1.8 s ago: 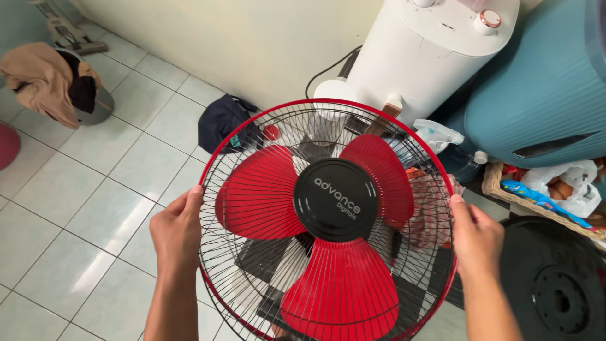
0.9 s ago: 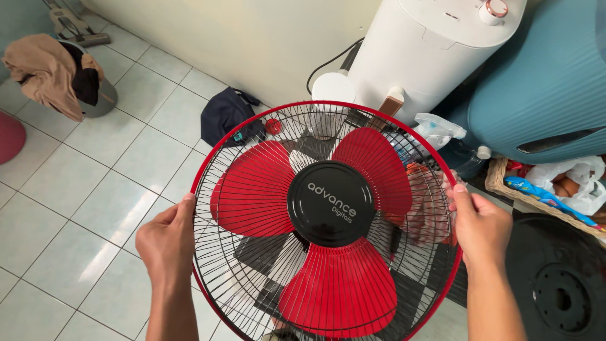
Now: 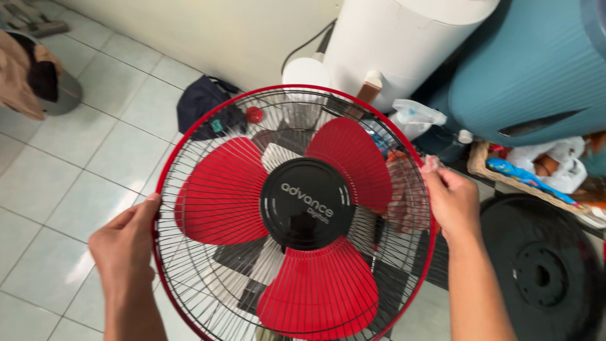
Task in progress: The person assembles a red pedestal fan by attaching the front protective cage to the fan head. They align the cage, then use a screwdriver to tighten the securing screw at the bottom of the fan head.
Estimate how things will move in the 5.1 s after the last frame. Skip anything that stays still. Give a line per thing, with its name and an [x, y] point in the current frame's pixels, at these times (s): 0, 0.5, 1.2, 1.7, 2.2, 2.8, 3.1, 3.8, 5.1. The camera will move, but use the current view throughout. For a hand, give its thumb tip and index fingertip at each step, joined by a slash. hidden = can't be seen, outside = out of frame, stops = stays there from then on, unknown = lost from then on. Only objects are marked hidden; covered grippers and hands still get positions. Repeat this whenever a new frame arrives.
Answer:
black wire front fan cage: [307, 204] [303, 198] [305, 190] [302, 190] [304, 192] [304, 192] [303, 191] [304, 189] [301, 186]
red plastic cage rim ring: [296, 218] [288, 216] [290, 201] [288, 204] [288, 207] [287, 208] [287, 207] [283, 206] [274, 215]
left hand: [154, 191]/[154, 202] [148, 192]/[156, 206] [205, 321]/[212, 311] [200, 334]/[203, 328] [201, 332]/[202, 332] [203, 329]/[198, 331] [202, 329]/[197, 331] [199, 332]/[190, 330] [184, 320]/[187, 324]
right hand: [425, 167]/[421, 174] [429, 170]/[419, 170] [420, 263]/[415, 254] [413, 288]/[407, 279] [414, 284]/[409, 277] [417, 279]/[414, 270] [419, 278]/[415, 269] [422, 266]/[420, 258] [430, 226]/[422, 217]

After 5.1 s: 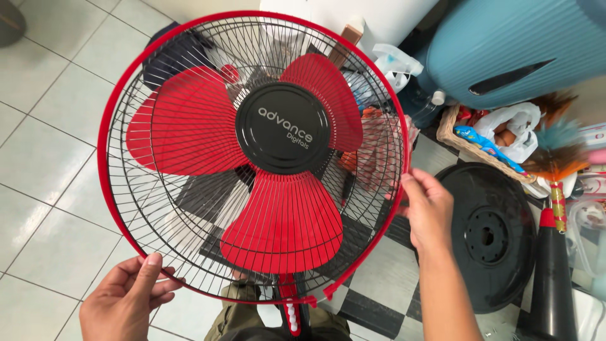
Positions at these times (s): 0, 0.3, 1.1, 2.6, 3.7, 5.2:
black wire front fan cage: [283, 129] [278, 130] [278, 131] [279, 150] [272, 152] [279, 144]
red plastic cage rim ring: [254, 157] [254, 159] [258, 159] [283, 166] [270, 181] [277, 169]
red three-blade pedestal fan: [274, 149] [270, 150] [272, 149] [264, 161] [256, 169] [267, 160]
left hand: [153, 257]/[157, 263] [155, 258]/[158, 262] [158, 256]/[164, 259] [181, 256]/[186, 262] [170, 257]/[178, 261] [168, 253]/[177, 255]
right hand: [406, 177]/[400, 170] [406, 157]/[404, 145] [399, 109]/[391, 114] [194, 115]/[210, 74] [275, 193]/[244, 106] [300, 188]/[246, 115]

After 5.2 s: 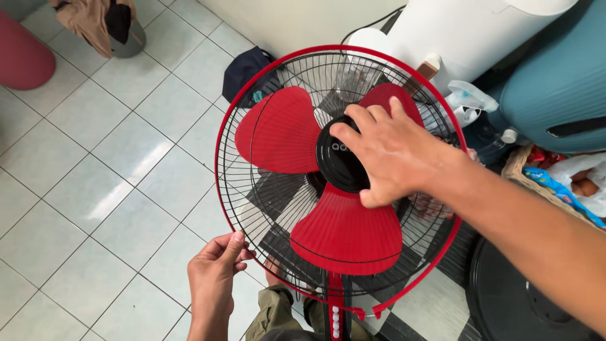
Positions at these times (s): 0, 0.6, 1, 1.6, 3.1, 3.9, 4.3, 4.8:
black wire front fan cage: [354, 154] [361, 155] [363, 153] [363, 149] [367, 152] [356, 142] [349, 141] [348, 161]
red plastic cage rim ring: [342, 178] [350, 183] [348, 179] [344, 173] [354, 180] [340, 165] [332, 169] [339, 179]
left hand: [239, 234]/[244, 238] [243, 237]/[245, 242] [243, 236]/[244, 240] [241, 237]/[243, 242] [248, 244]/[246, 238] [242, 236]/[240, 232] [204, 202]/[205, 200] [268, 44]/[259, 40]
right hand: [370, 196]/[335, 124] [362, 196]/[340, 131] [356, 267]/[370, 251] [361, 261]/[373, 255] [356, 256]/[369, 265] [418, 226]/[414, 226] [489, 181]/[492, 172] [430, 75]/[435, 67]

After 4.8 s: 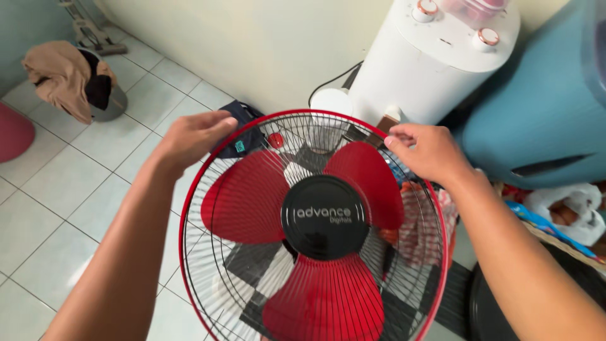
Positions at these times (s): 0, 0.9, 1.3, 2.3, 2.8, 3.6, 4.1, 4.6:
black wire front fan cage: [324, 217] [334, 232] [333, 234] [327, 233] [309, 224] [304, 216] [318, 193] [325, 194]
red plastic cage rim ring: [313, 242] [316, 243] [317, 245] [314, 242] [302, 233] [297, 222] [307, 205] [319, 213]
red three-blade pedestal fan: [316, 225] [322, 232] [321, 235] [319, 235] [309, 224] [306, 219] [314, 206] [317, 209]
left hand: [232, 125]/[225, 118] [253, 122]/[256, 130] [253, 121]/[254, 129] [252, 122]/[251, 126] [252, 112]/[251, 117] [212, 141]/[212, 144] [189, 242]/[182, 230] [185, 256]/[188, 244]
right hand: [388, 140]/[393, 130] [385, 131]/[382, 131] [387, 135]/[379, 134] [412, 118]/[406, 112] [437, 211]/[437, 207] [442, 215]/[428, 214] [439, 211]/[434, 211] [438, 210]/[435, 211]

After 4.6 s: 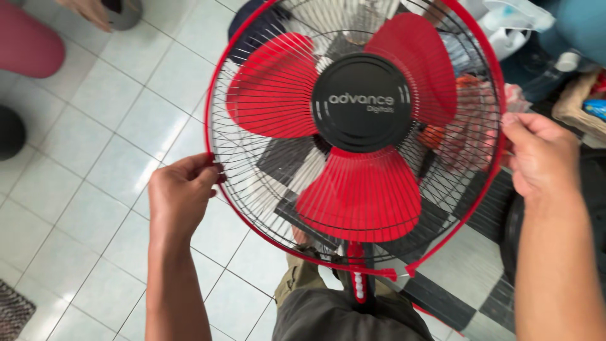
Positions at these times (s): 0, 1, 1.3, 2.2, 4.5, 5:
black wire front fan cage: [362, 103] [360, 97] [360, 99] [364, 100] [590, 244] [591, 247]
red plastic cage rim ring: [355, 123] [347, 111] [337, 123] [340, 119] hidden [342, 134]
left hand: [210, 167]/[212, 155] [205, 154]/[204, 154] stops
right hand: [507, 117]/[502, 118] [503, 122]/[500, 116] [460, 130]/[470, 112] [380, 192]/[403, 191] [566, 273]/[566, 277] [481, 159]/[462, 159]

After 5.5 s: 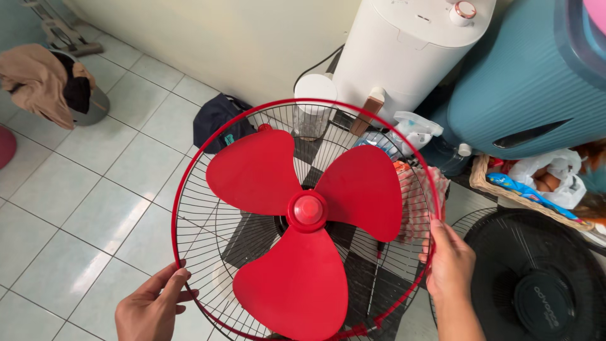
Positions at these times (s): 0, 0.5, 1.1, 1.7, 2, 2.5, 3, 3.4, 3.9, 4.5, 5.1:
red plastic cage rim ring: [306, 222] [298, 226] [298, 230] [301, 216] [286, 209] [285, 209] [291, 212] [292, 215] [292, 216] [291, 214] [284, 220]
red three-blade pedestal fan: [307, 210] [301, 214] [298, 213] stops
left hand: [180, 271]/[178, 270] [171, 258]/[169, 261] [172, 255]/[170, 259] [174, 255]/[175, 258] [169, 262]/[166, 257] [174, 283]/[169, 274] [172, 285]/[171, 273] [165, 270]/[163, 262] [221, 338]/[220, 331] [214, 335]/[210, 327] [209, 335]/[205, 331]
right hand: [435, 222]/[429, 217] [423, 222]/[420, 218] [416, 225]/[420, 221] [414, 223]/[416, 222] [408, 222]/[408, 222] [408, 223]/[410, 220] [412, 226]/[416, 227] [412, 235]/[413, 239] [410, 237]/[413, 240] [411, 240]/[415, 242] [421, 238]/[412, 245]

